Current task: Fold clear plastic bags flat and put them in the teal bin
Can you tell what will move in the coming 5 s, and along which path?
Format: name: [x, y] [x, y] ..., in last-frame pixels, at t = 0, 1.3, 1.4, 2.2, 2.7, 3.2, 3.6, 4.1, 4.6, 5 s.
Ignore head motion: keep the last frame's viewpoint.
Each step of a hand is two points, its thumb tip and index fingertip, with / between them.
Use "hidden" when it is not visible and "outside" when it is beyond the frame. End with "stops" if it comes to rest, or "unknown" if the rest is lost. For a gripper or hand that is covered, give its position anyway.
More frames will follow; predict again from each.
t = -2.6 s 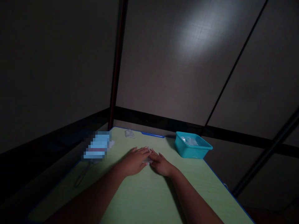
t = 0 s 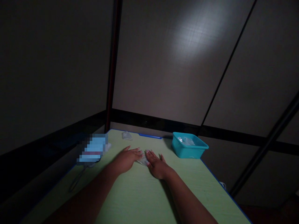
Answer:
clear plastic bag: [143, 161] hidden hidden [144, 163] [146, 165] [144, 164] [143, 165] [149, 168] [150, 165] [150, 166]
left hand: [133, 159]/[145, 157] [148, 165]/[149, 151] [148, 167]/[148, 153] [139, 154]/[137, 150] [139, 160]/[139, 155] [138, 156]/[140, 155] [135, 155]/[139, 157] [150, 171]/[153, 156] unknown
right hand: [148, 163]/[146, 152] [143, 163]/[142, 151] [144, 163]/[143, 151] [154, 163]/[155, 160] unknown

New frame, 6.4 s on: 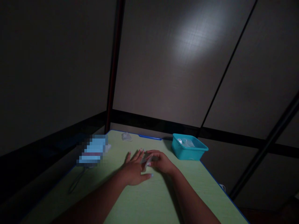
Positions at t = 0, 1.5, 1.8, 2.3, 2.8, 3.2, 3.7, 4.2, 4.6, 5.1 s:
clear plastic bag: [148, 162] [146, 160] [144, 159] [144, 159] [144, 162] [143, 163] [139, 163] [136, 163] [135, 165] [139, 163]
left hand: [151, 176]/[147, 169] [142, 162]/[140, 166] [142, 160]/[141, 156] [143, 160]/[144, 147] [145, 168]/[146, 154] [145, 168]/[145, 156] [138, 156]/[139, 145] [137, 145]/[136, 138] [137, 146]/[136, 140] [138, 147]/[137, 142]
right hand: [148, 165]/[147, 159] [149, 165]/[151, 162] [148, 164]/[149, 157] [147, 163]/[151, 156] [146, 161]/[148, 157] [145, 157]/[144, 149] [142, 164]/[140, 156] [136, 163]/[135, 152] [133, 166]/[135, 153] [131, 170]/[131, 158]

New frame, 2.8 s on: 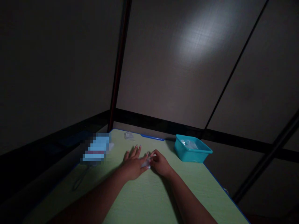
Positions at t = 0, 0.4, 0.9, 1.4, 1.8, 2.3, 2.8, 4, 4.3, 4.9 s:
clear plastic bag: [147, 162] [146, 163] [142, 163] [139, 163] [137, 164] [141, 163] [145, 162] [145, 163] [144, 163] [142, 163]
left hand: [148, 168]/[149, 154] [148, 168]/[148, 156] [141, 155]/[141, 145] [140, 145]/[139, 138] [140, 146]/[139, 140] [141, 146]/[140, 141] [142, 153]/[142, 147] [142, 166]/[144, 155] [144, 168]/[144, 154] [143, 152]/[142, 146]
right hand: [149, 162]/[151, 157] [149, 158]/[147, 149] [145, 165]/[143, 156] [139, 163]/[138, 152] [136, 166]/[138, 153] [134, 169]/[134, 158] [152, 154]/[151, 145] [151, 159]/[151, 149] [150, 164]/[147, 154] [145, 166]/[145, 153]

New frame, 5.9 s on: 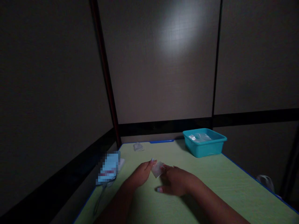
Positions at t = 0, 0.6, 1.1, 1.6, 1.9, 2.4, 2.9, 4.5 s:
clear plastic bag: [157, 169] [158, 168] [157, 162] [157, 161] [159, 159] [191, 132] [198, 137] hidden
left hand: [154, 160]/[159, 162] [157, 169]/[162, 164] [156, 160]/[159, 165] [156, 161]/[160, 162] [160, 164]/[161, 159] [160, 163]/[159, 155] [161, 164]/[159, 154] [155, 161]/[156, 159]
right hand: [159, 191]/[161, 182] [161, 169]/[161, 174] [162, 160]/[162, 153] [161, 160]/[164, 160] [163, 158]/[166, 158] [194, 130]/[198, 133] [197, 132]/[198, 130] [185, 121]/[183, 121]

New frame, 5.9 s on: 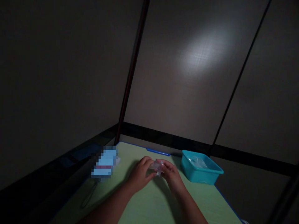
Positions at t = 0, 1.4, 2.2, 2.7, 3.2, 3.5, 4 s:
clear plastic bag: [157, 167] [149, 182] [149, 172] [150, 165] [146, 177] [145, 169] [149, 171]
left hand: [153, 173]/[155, 165] [150, 162]/[147, 169] [144, 157]/[146, 163] [147, 159]/[150, 162] [150, 164]/[148, 166] [151, 163]/[149, 167] [145, 157]/[144, 165]
right hand: [161, 165]/[157, 162] [151, 190]/[152, 186] [157, 174]/[160, 183] [161, 171]/[159, 184] [158, 173]/[160, 171] [143, 190]/[147, 180] [164, 166]/[165, 172]

